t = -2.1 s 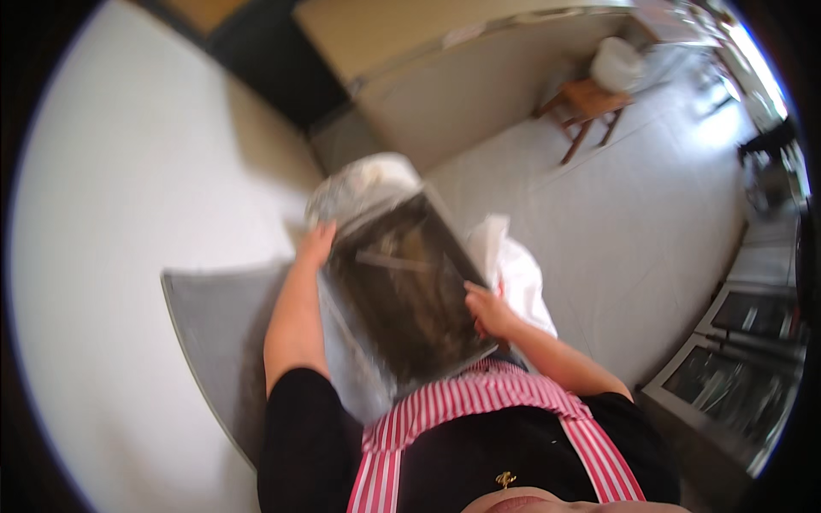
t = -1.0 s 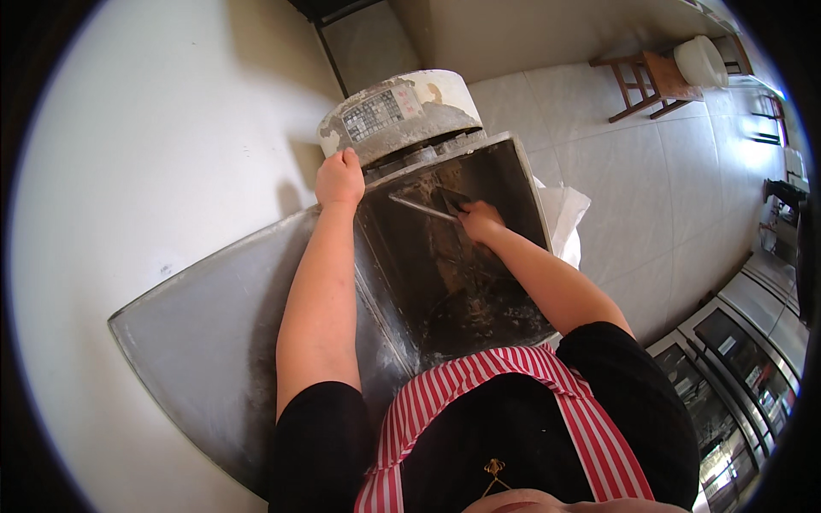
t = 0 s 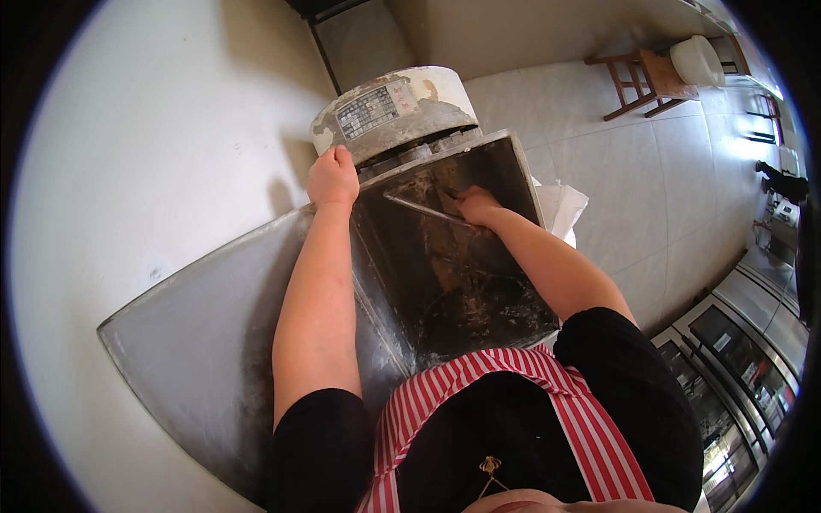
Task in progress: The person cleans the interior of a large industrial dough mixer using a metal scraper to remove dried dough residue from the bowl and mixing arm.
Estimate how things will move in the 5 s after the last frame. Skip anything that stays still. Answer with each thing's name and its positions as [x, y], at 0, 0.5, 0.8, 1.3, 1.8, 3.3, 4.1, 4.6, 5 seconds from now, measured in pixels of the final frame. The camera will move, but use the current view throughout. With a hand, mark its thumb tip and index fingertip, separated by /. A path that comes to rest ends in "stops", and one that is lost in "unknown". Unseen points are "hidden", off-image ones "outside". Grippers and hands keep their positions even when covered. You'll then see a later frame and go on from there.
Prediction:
metal scraper with wooden handle: [454, 196] [454, 186] [452, 184] [469, 195] [445, 210] [447, 211] [458, 199] [480, 212] [490, 203]
right hand: [457, 202]/[459, 212] [458, 198]/[453, 187] [457, 200]/[450, 185] [468, 202]/[474, 195] [444, 191]/[441, 197] [445, 185]/[441, 190] [444, 185]/[445, 192] [475, 190]/[478, 187] [495, 182]/[485, 192]

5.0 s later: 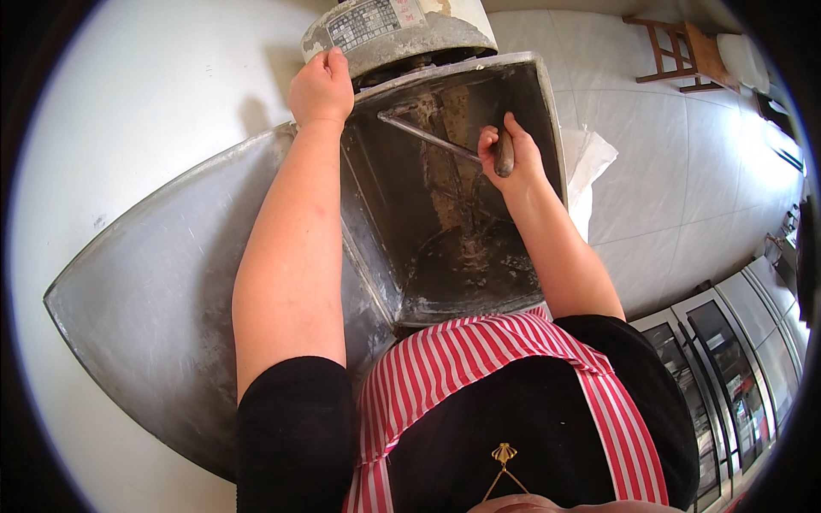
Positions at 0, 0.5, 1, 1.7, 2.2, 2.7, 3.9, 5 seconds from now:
metal scraper with wooden handle: [502, 139] [491, 134] [503, 123] [488, 132] [476, 125] [481, 112] [459, 110] [452, 123]
right hand: [511, 116]/[498, 125] [507, 100]/[495, 110] [512, 95]/[504, 100] [477, 134]/[487, 141] [470, 125]/[475, 127] [453, 125]/[454, 117] [457, 125]/[466, 124] [455, 132]/[467, 129]

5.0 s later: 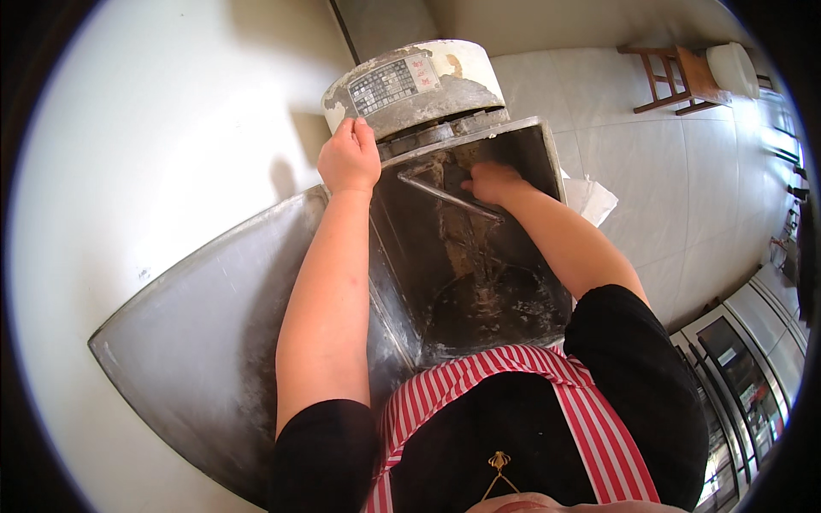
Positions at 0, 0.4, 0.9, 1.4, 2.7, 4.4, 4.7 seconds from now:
metal scraper with wooden handle: [464, 178] [465, 182] [480, 186] [474, 186] [488, 190] [473, 191] [482, 191]
right hand: [467, 187]/[478, 183] [469, 197]/[476, 191] [485, 190]/[491, 191] [473, 189]/[479, 193] [476, 177]/[478, 183] [462, 164]/[464, 172] [470, 167]/[471, 175]

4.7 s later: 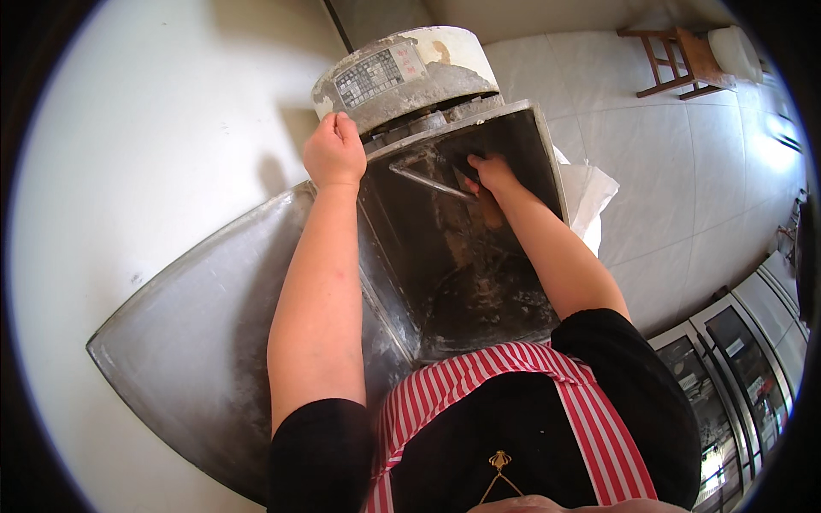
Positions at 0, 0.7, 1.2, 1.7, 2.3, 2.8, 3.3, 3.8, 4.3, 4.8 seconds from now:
metal scraper with wooden handle: [478, 180] [476, 179] [462, 158] [464, 166] [459, 168] [462, 165] [462, 160] [459, 165] [467, 167] [456, 144]
right hand: [466, 155]/[467, 163] [458, 163]/[462, 170] [457, 162]/[474, 160] [458, 169]/[480, 186] [452, 172]/[470, 169] [456, 173]/[472, 173] [450, 165]/[472, 178] [446, 167]/[467, 181] [465, 171]/[477, 171] [456, 151]/[455, 147]

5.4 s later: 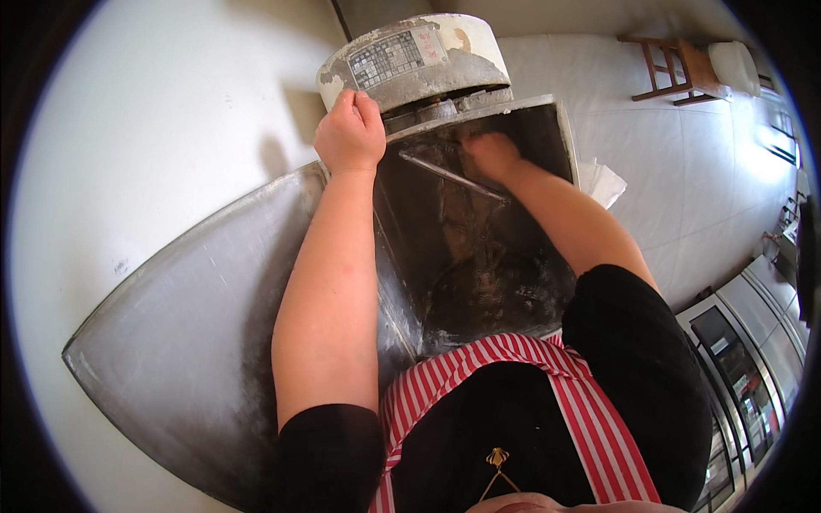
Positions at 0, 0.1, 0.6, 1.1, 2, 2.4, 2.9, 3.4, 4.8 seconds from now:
metal scraper with wooden handle: [464, 141] [465, 138] [488, 166] [489, 174] [483, 168] [489, 166] [490, 170] [491, 171] [480, 167]
right hand: [469, 152]/[461, 142] [475, 150]/[468, 141] [487, 167]/[498, 171] [473, 166]/[480, 173] [472, 154]/[477, 161] [475, 158]/[480, 161] [477, 158]/[485, 161] [476, 158]/[484, 158] [466, 151]/[473, 156]

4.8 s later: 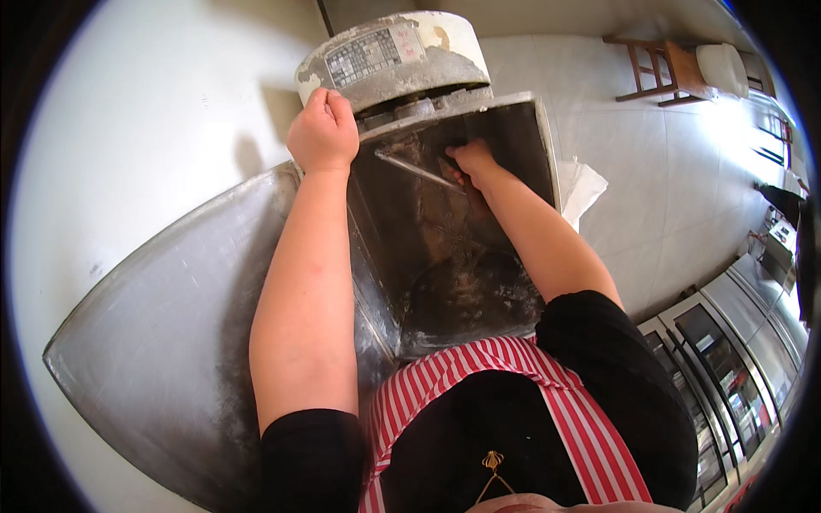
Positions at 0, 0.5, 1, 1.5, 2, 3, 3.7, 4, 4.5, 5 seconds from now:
metal scraper with wooden handle: [457, 167] [460, 161] [446, 138] [445, 169] [428, 161] [447, 165] [467, 170] [467, 170] [471, 174] [462, 164]
left hand: [334, 94]/[334, 104] [328, 95]/[328, 104] [316, 96]/[320, 103] [309, 94]/[315, 103] [313, 99]/[316, 108] [316, 96]/[319, 104] [323, 95]/[326, 105] stops
right hand: [443, 150]/[450, 156] [447, 149]/[454, 160] [439, 135]/[446, 147] [444, 150]/[437, 157] [424, 151]/[425, 152] [440, 146]/[438, 149] [456, 166]/[458, 172] [454, 161]/[457, 168] [460, 161]/[464, 161] [467, 169]/[466, 166]

